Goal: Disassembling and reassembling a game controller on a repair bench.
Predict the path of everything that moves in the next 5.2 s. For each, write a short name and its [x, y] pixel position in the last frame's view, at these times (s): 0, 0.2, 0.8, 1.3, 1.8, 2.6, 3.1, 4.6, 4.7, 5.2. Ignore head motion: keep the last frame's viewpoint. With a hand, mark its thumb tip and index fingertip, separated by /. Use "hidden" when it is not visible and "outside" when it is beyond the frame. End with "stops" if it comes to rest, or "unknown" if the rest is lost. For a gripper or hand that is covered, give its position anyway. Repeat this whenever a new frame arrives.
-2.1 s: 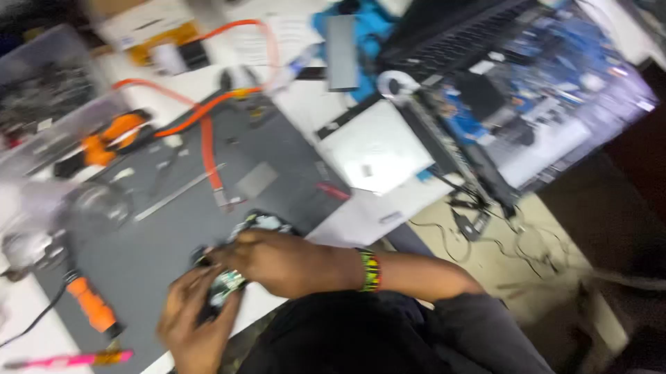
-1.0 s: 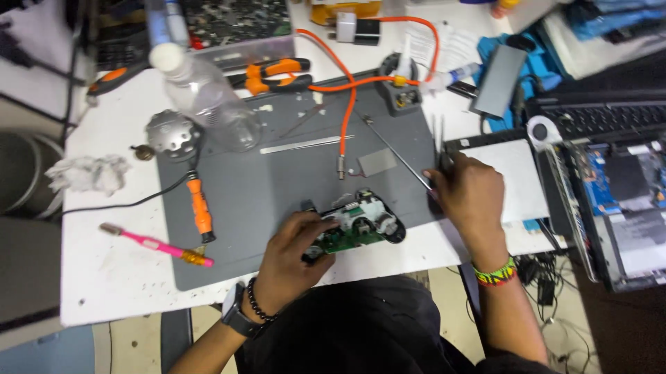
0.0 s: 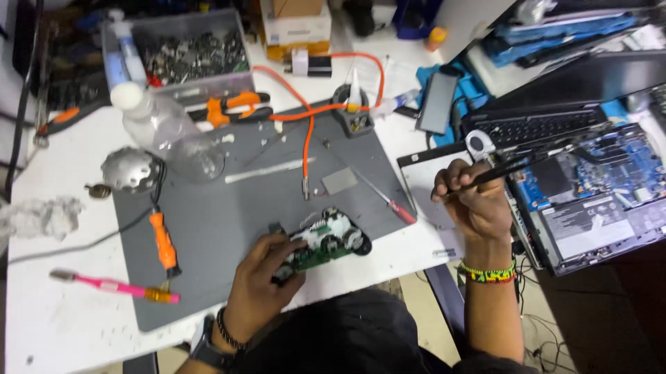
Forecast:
opened game controller with green circuit board: [321, 243] [321, 243] [320, 248] [322, 247] [320, 250] [322, 247] [321, 248] [304, 245] stops
black tweezers: [502, 170] [418, 166] [380, 162] stops
silver tweezers: [268, 169] [268, 169] [262, 172] [309, 163] [545, 164] [535, 165] [535, 159] [355, 167] stops
left hand: [300, 272]/[302, 243] [301, 271]/[303, 243] [302, 273]/[305, 244] [299, 274]/[303, 246] [299, 272]/[305, 246] [299, 272]/[303, 245] [298, 275]/[306, 246] [293, 267]/[297, 240] [293, 268]/[298, 239] [297, 268]/[286, 249]
right hand: [461, 190]/[462, 183] [425, 181]/[425, 179] [304, 181]/[301, 171] [301, 166]/[300, 160] [544, 171]/[550, 155] [544, 171]/[552, 157] [537, 169]/[534, 155] [294, 245]/[282, 228] [294, 243]/[281, 228] [301, 239]/[293, 235]

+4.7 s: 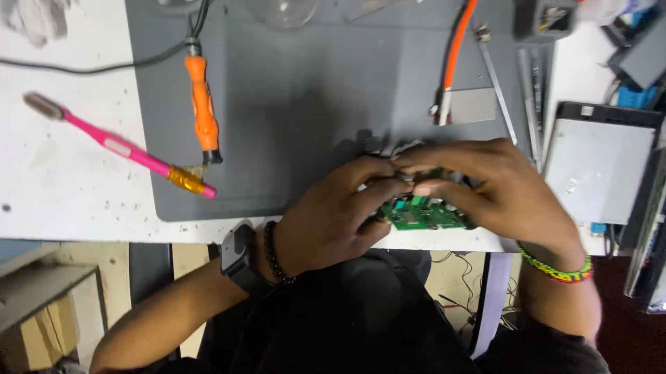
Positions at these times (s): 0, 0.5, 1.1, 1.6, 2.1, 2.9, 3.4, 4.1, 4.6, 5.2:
black thumbstick cap: [412, 179] [407, 181] [404, 174] [405, 177] [401, 178] [399, 184] stops
left hand: [383, 217]/[409, 185] [388, 218]/[392, 194] [392, 212]/[392, 202] [391, 210]/[394, 202] [391, 210]/[394, 201] [389, 209]/[397, 196] [386, 209]/[392, 202] [382, 212]/[393, 200] [380, 215]/[387, 207] [384, 220]/[400, 197]
right hand: [413, 195]/[396, 163] [415, 187]/[400, 174] [410, 175]/[395, 168] [415, 174]/[394, 170] [408, 177]/[391, 168] [407, 181]/[398, 173] [406, 186]/[390, 170] [415, 189]/[394, 177] [406, 191]/[384, 176] [409, 188]/[389, 178]

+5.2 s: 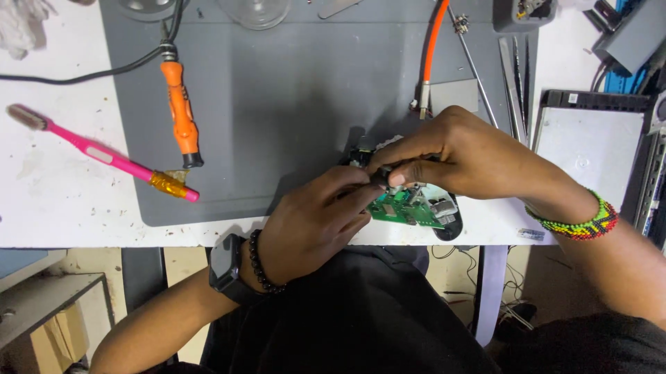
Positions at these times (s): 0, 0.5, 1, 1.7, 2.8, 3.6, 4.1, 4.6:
opened game controller with green circuit board: [401, 194] [400, 196] [397, 199] [399, 199] [405, 209] [413, 215] [407, 207] [399, 206]
black thumbstick cap: [381, 178] [380, 179] [377, 184] [377, 182] [387, 190] [395, 202] [390, 198] [387, 201]
left hand: [366, 213]/[379, 189] [370, 206]/[376, 196] [370, 207]/[377, 192] [369, 211]/[374, 197] [368, 220]/[371, 214] [379, 232]/[389, 225] [379, 233]/[386, 223] [382, 242]/[386, 227]
right hand: [387, 179]/[368, 170] [388, 182]/[364, 173] [384, 187]/[364, 174] [382, 185]/[361, 177] [421, 193]/[405, 158] [439, 248]/[461, 217] [440, 239]/[459, 228] [418, 243]/[425, 230]

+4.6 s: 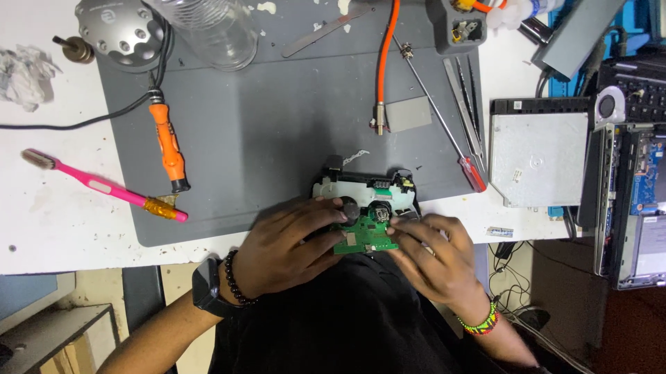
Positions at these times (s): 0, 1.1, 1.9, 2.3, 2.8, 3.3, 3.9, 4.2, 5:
opened game controller with green circuit board: [364, 213] [360, 217] [355, 225] [354, 229] [355, 229] [356, 230] [358, 236] [360, 239] [362, 231]
black thumbstick cap: [350, 209] [351, 211] [350, 216] [352, 220] [351, 217] [350, 220] hidden hidden [351, 223]
left hand: [348, 246]/[350, 232] [325, 233]/[348, 238] [331, 234]/[349, 237] [327, 235]/[346, 241] [328, 235]/[345, 238] [330, 236]/[346, 235] [339, 237]/[352, 230] [340, 236]/[347, 233] [347, 242]/[352, 230]
right hand: [388, 246]/[391, 234] [391, 235]/[382, 222] [384, 232]/[389, 232] [388, 232]/[385, 226] [388, 237]/[379, 228] [381, 244]/[376, 236] [382, 253]/[377, 243] [382, 272]/[379, 253] [431, 245]/[414, 235]

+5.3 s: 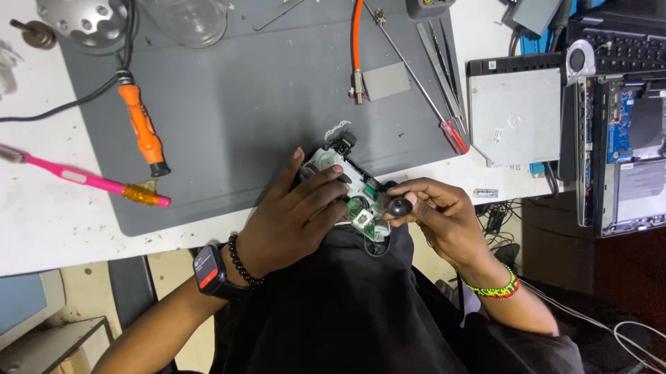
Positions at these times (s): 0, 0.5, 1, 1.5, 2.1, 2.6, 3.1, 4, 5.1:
opened game controller with green circuit board: [354, 193] [353, 188] [347, 188] [341, 190] [336, 193] [338, 193] [336, 195] [340, 197] [341, 198]
black thumbstick cap: [400, 207] [391, 197] [372, 202] [380, 200] hidden hidden hidden hidden hidden
left hand: [351, 215]/[348, 204] [351, 211]/[362, 208] [353, 209]/[354, 209] [351, 195]/[356, 199] [351, 196]/[355, 202] [347, 193]/[351, 202] [345, 192]/[349, 202] [354, 199]/[352, 204] [353, 200]/[350, 205]
right hand: [412, 197]/[394, 190] [404, 191]/[392, 184] [379, 197]/[372, 190] [381, 197]/[377, 185] [383, 196]/[381, 185] [389, 201]/[386, 185] [390, 204]/[387, 187] [388, 206]/[388, 198] [387, 203]/[382, 204]

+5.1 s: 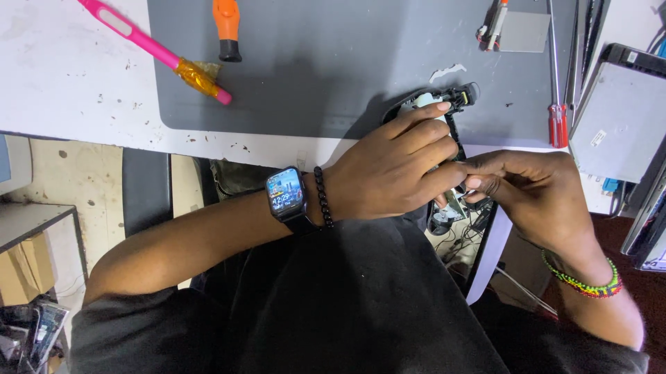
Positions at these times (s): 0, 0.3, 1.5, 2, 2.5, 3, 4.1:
black thumbstick cap: hidden hidden [459, 190] [463, 184] [469, 185] [471, 185] [472, 191]
left hand: [458, 166]/[445, 170] [456, 167]/[442, 173] [457, 171]/[444, 177] [462, 165]/[450, 173] [457, 159]/[447, 167] [462, 165]/[457, 163] [459, 165]/[445, 170]
right hand: [469, 179]/[465, 179] [468, 179]/[465, 185] [466, 184]/[459, 184] [468, 185]/[457, 167] [477, 181]/[468, 170] [480, 178]/[473, 168] [476, 182]/[473, 175]

